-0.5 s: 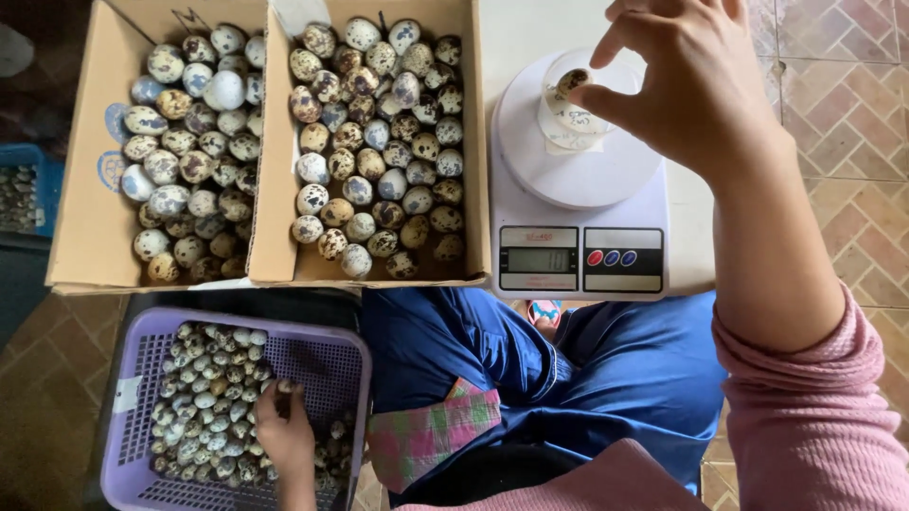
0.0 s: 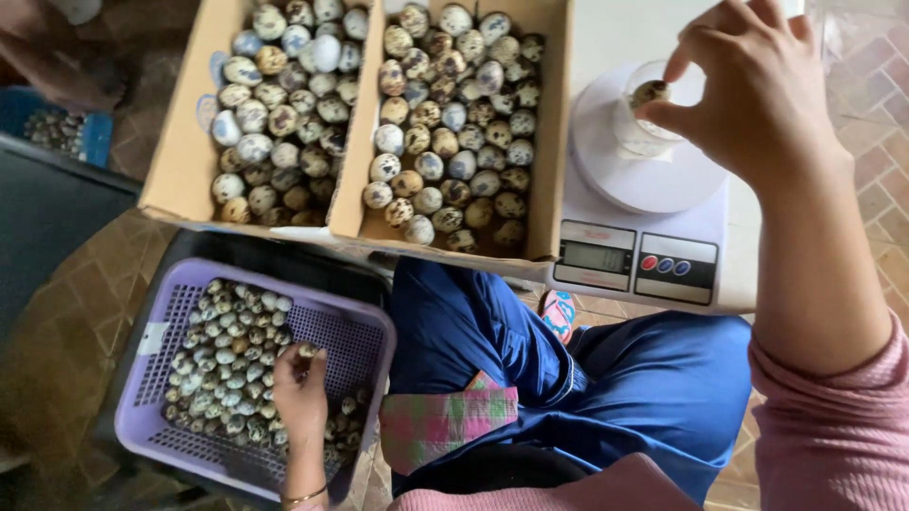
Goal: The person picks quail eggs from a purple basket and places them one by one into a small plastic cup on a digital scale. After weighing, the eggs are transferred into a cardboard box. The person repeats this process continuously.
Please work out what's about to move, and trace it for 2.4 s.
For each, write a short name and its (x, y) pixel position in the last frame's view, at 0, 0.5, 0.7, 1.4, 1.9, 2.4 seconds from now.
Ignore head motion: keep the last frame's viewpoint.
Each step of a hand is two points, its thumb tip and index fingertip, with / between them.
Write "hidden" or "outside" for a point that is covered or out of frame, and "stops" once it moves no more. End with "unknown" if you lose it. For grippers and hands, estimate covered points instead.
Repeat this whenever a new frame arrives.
dark-speckled quail egg: (648, 95) (621, 68) (384, 151) (297, 160) hidden hidden
handful of speckled quail eggs: (304, 358) (307, 354) (337, 347) (341, 342) (442, 409) (471, 361)
left hand: (322, 358)/(309, 345) (316, 354)/(311, 341) (338, 346)/(337, 328) (340, 348)/(348, 320) (436, 405)/(454, 379) (460, 340)/(473, 342)
right hand: (643, 109)/(681, 85) (624, 86)/(646, 56) (385, 157)/(396, 133) (293, 174)/(270, 138) (454, 393)/(449, 383) (696, 136)/(701, 102)

